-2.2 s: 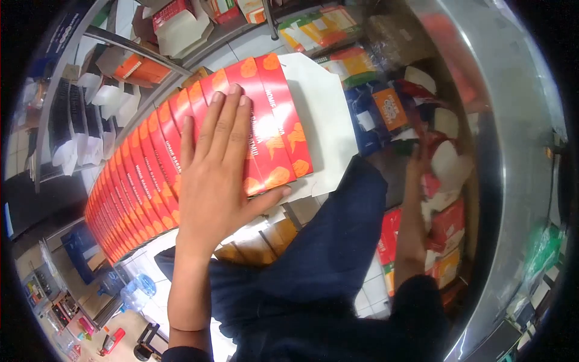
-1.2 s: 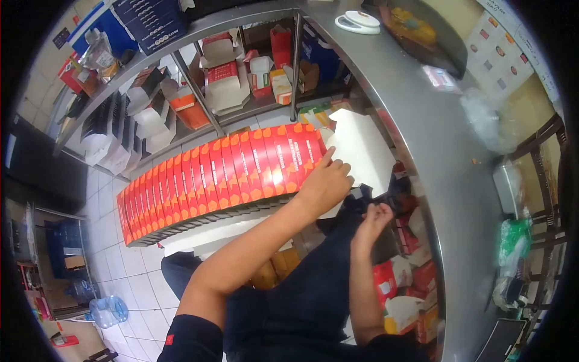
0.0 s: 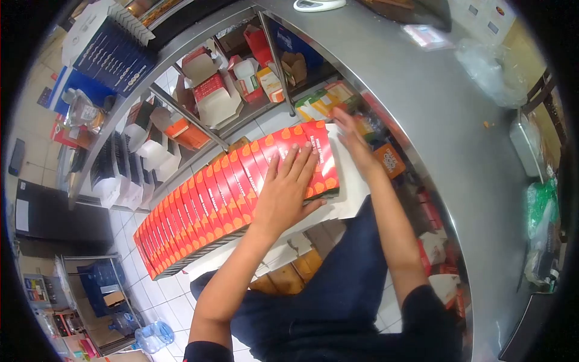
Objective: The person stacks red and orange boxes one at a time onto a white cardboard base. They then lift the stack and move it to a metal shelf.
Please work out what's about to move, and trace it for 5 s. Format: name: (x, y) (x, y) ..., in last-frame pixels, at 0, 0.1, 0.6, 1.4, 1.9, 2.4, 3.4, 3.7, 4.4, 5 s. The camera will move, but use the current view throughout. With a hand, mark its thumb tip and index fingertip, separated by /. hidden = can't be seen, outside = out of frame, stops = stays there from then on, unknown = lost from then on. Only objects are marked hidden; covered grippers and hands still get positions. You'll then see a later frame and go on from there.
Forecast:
long stack of nested red and orange boxes: (231, 195) (231, 191) (231, 193) (264, 170) (280, 163) (251, 192) (237, 194) (240, 191) (244, 191) (266, 174)
red and orange box with white lid: hidden hidden hidden hidden (420, 193) (410, 200) (335, 155) (334, 154) (332, 156) hidden
left hand: (324, 202)/(316, 153) (325, 202)/(315, 150) (330, 199)/(305, 148) (319, 199)/(300, 147) (323, 195)/(301, 146) (324, 198)/(309, 151) (337, 195)/(327, 149) (336, 196)/(324, 147) (334, 196)/(321, 150) (255, 207)/(224, 176)
right hand: (346, 126)/(337, 112) (327, 127)/(318, 117) (312, 136)/(302, 132) (417, 185)/(421, 187) (410, 207)/(414, 205) (407, 214)/(419, 204) (355, 148)/(344, 136) (328, 131)/(320, 119) (320, 127)/(313, 126) (402, 142)/(411, 137)

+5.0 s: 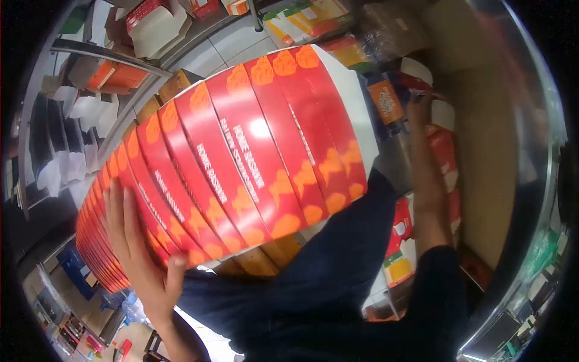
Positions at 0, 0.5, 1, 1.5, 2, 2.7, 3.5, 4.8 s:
long stack of nested red and orange boxes: (199, 167) (214, 159) (155, 207) (159, 183) (161, 185) (161, 185) (171, 165) (159, 182)
red and orange box with white lid: (425, 95) (417, 115) (430, 143) (338, 75) (369, 123) (364, 126) (353, 114) hidden
left hand: (188, 255)/(124, 191) (185, 251)/(126, 187) (235, 285)/(142, 264) (345, 223)/(382, 159) (345, 222)/(382, 159) (343, 221)/(376, 163) unknown
right hand: (416, 91)/(427, 88) (409, 129)/(414, 129) (433, 170)/(435, 157) (367, 118)/(367, 102) (356, 173)/(328, 152) (401, 100)/(362, 71) (346, 72)/(320, 44) (320, 178)/(316, 126)

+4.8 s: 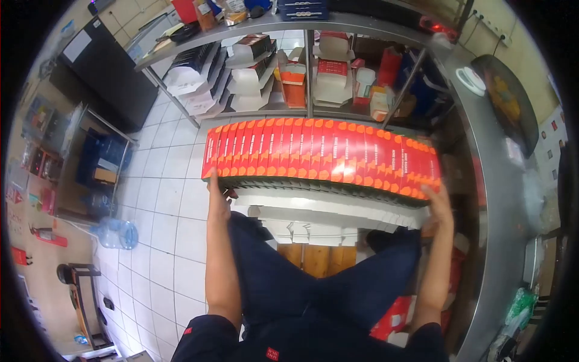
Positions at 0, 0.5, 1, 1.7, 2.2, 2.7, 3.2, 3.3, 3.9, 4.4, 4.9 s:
long stack of nested red and orange boxes: (326, 161) (326, 159) (318, 159) (294, 158) (294, 166) (300, 166) stops
left hand: (213, 169)/(221, 173) (225, 168)/(218, 175) (198, 177)/(205, 177) (212, 192)/(217, 193) (225, 191)/(229, 195) (218, 219)/(216, 216) (143, 286)/(143, 289) (126, 284)/(127, 286) (132, 165)/(132, 165) (161, 81)/(160, 79) (158, 79)/(159, 80)
right hand: (422, 186)/(422, 175) (420, 182)/(420, 171) (431, 178)/(424, 169) (359, 132)/(364, 133) (299, 138)/(302, 138) (334, 129)/(368, 131) (155, 177)/(168, 183) (138, 182)/(144, 187) (160, 213)/(164, 212) (230, 91)/(231, 89) (245, 84)/(244, 83)

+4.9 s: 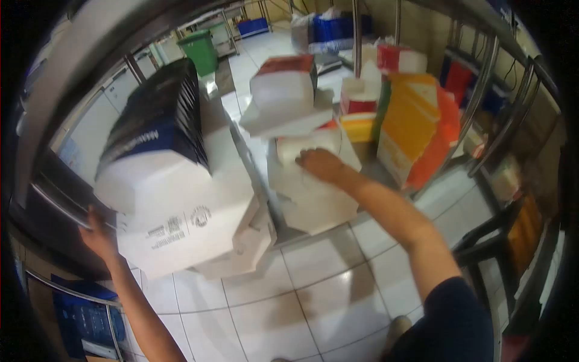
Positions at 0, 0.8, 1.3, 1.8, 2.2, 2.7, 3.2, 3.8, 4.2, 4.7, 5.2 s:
short stack of nested red boxes: (285, 91) (285, 91) (285, 91) (285, 91) (285, 88) (329, 87) hidden hidden hidden hidden hidden
left hand: (91, 208)/(94, 210) (93, 214)/(92, 213) (96, 216)/(89, 213) (98, 217)/(92, 214) (99, 216)/(93, 213) (104, 212)/(96, 210) (110, 211)/(102, 207) (109, 212)/(104, 207) (109, 216)/(101, 214) (102, 221)/(97, 217) (99, 227)/(95, 224)
right hand: (308, 165)/(303, 163) (327, 296)/(340, 288) (333, 302)/(337, 308) (303, 182)/(299, 178) (295, 84)/(310, 58) (377, 78)/(381, 52) unknown

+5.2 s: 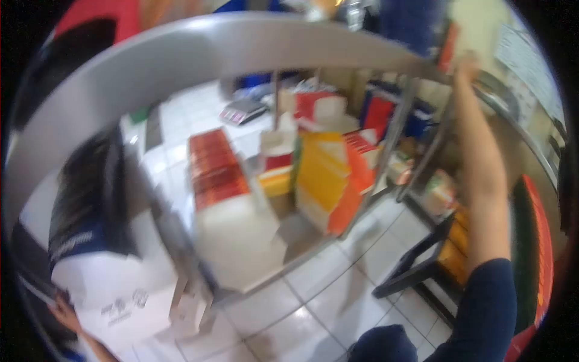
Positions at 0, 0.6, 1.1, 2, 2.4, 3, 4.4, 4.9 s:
row of nested dark red boxes: (222, 181) (222, 181) (222, 188) (218, 181) (218, 182) (218, 179) (218, 191) (214, 197)
right hand: (469, 47)/(464, 52) (214, 222)/(187, 182) (237, 208)/(214, 190) (227, 193)/(217, 174) (231, 197)/(219, 182) (230, 189)/(225, 169) (196, 193)/(212, 169) (235, 239)/(231, 224)

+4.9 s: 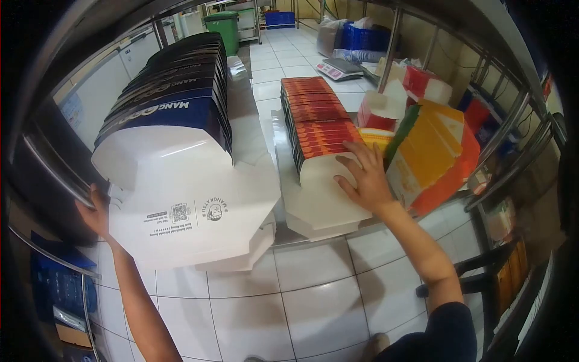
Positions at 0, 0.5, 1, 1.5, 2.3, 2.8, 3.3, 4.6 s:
right hand: (339, 179)/(340, 161) (338, 178)/(340, 157) (326, 168)/(334, 141) (316, 153)/(330, 131) (314, 116)/(324, 117) (317, 102)/(325, 104) (312, 91)/(322, 99) (305, 81)/(316, 89)

